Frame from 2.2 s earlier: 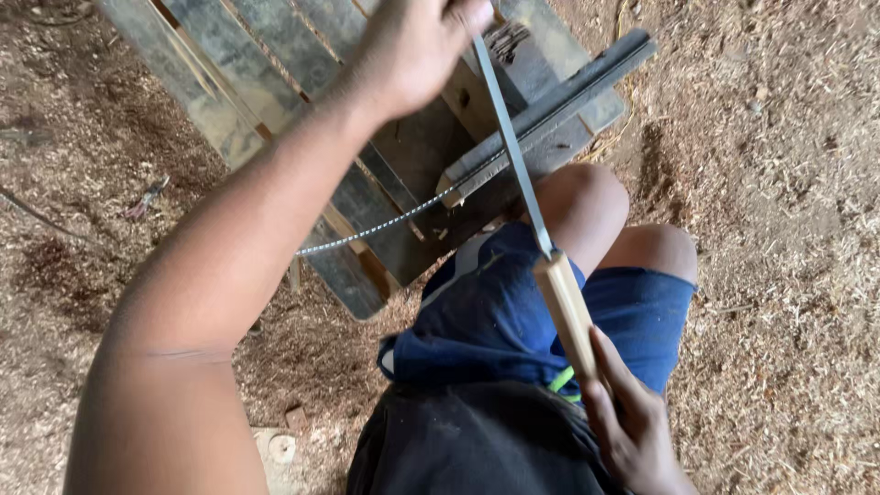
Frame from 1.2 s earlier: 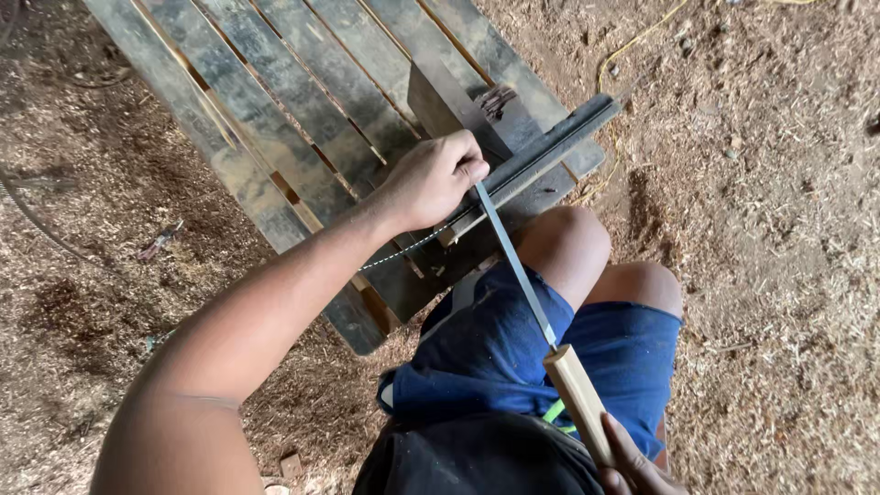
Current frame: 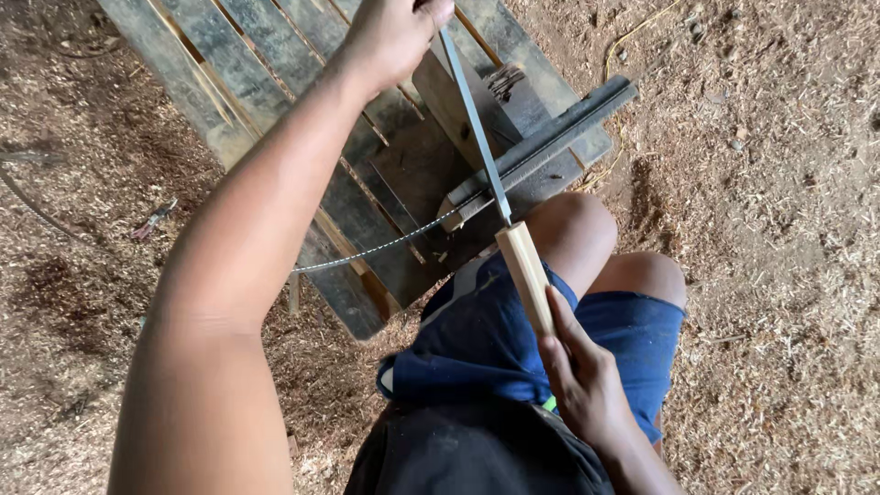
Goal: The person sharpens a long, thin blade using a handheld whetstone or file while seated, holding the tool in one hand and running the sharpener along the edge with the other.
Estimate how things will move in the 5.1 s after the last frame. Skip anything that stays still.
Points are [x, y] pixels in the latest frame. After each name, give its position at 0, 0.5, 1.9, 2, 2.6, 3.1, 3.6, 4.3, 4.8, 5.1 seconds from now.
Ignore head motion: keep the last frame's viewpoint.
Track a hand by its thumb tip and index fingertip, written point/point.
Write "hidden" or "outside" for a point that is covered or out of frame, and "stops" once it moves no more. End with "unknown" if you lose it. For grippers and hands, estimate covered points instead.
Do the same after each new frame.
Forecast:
metal file with wooden handle: [500, 199] [544, 317] [548, 314] [545, 321] [534, 272] [550, 300] [509, 239] [531, 291] [545, 310] [518, 258]
left hand: outside/[443, 4] [486, 150]/[471, 151] [491, 143]/[478, 146] [492, 155]/[478, 155] [481, 89]/[471, 95] [487, 118]/[470, 125] [461, 59]/[451, 67] [470, 125]/[459, 131] [490, 136]/[479, 147] [460, 84]/[449, 95]
right hand: [550, 349]/[554, 303] [608, 447]/[608, 403] [610, 443]/[608, 401] [614, 451]/[609, 414] [596, 418]/[600, 372] [614, 433]/[613, 396] [563, 377]/[565, 333] [593, 429]/[593, 382] [614, 451]/[614, 407] [573, 402]/[578, 354]

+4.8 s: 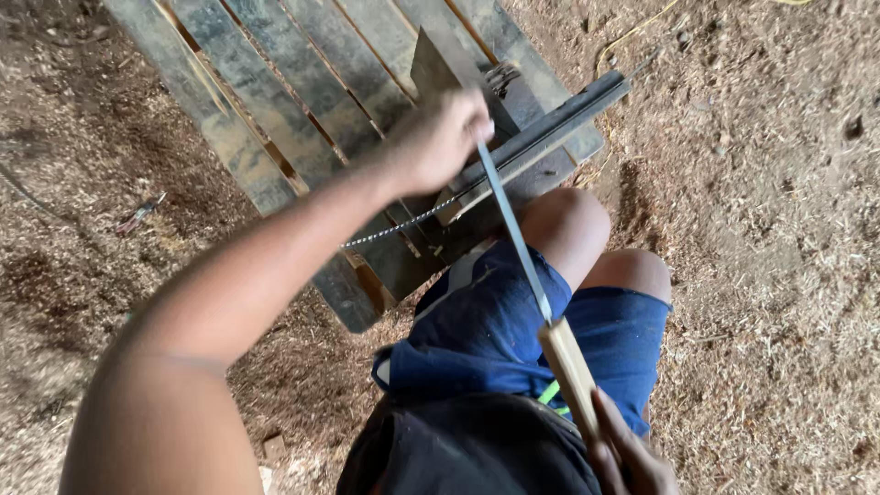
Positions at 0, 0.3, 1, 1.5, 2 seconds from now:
metal file with wooden handle: [542, 300] [515, 248] [542, 314] [532, 266] [503, 229]
left hand: [490, 127]/[479, 139] [462, 75]/[449, 86] [487, 138]/[473, 142] [472, 78]/[460, 87] [461, 48]/[449, 55]
right hand: [607, 439]/[607, 395] [568, 390]/[572, 344] [606, 439]/[604, 400] [595, 414]/[598, 367] [551, 371]/[557, 326]

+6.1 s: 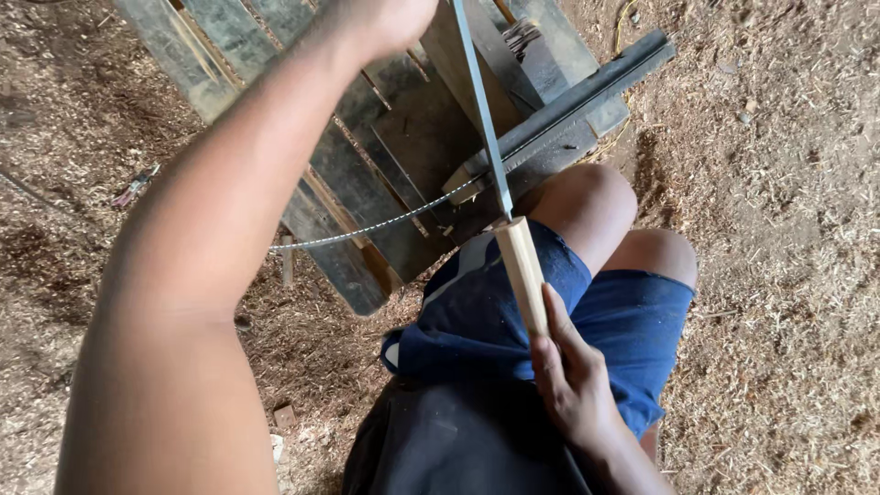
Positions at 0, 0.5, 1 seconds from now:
metal file with wooden handle: [503, 194] [553, 304] [526, 225]
right hand: [545, 345]/[554, 297] [611, 449]/[618, 404] [576, 373]/[583, 325]

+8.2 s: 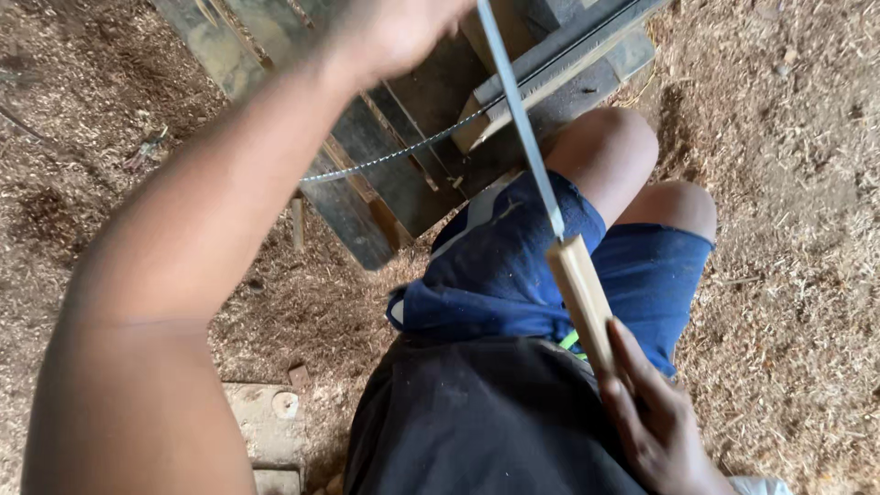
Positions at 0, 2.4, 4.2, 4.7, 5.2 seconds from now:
metal file with wooden handle: [554, 214] [555, 238] [559, 213] [525, 178] [558, 266]
right hand: [609, 378]/[619, 321] [609, 399]/[619, 342] [607, 379]/[618, 320] [558, 335]/[569, 283] [625, 428]/[631, 371]

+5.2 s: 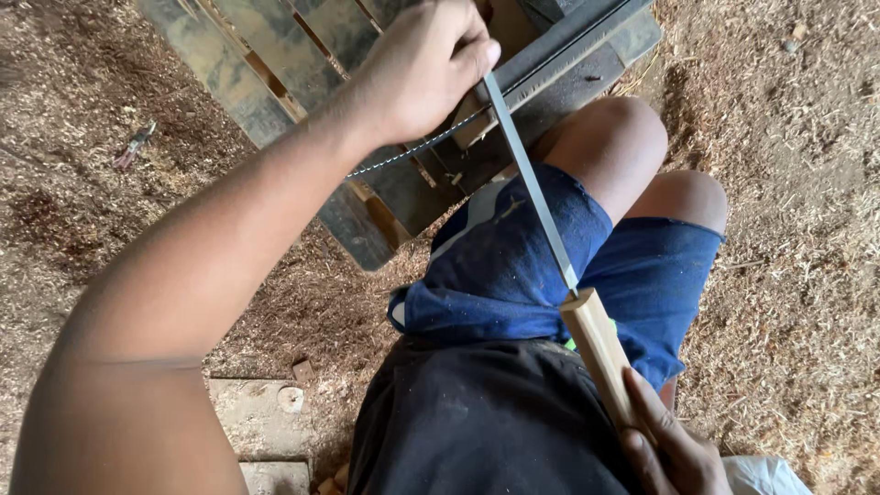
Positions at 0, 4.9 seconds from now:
metal file with wooden handle: [564, 265] [547, 210]
right hand: [633, 426]/[638, 368] [594, 376]/[603, 315]

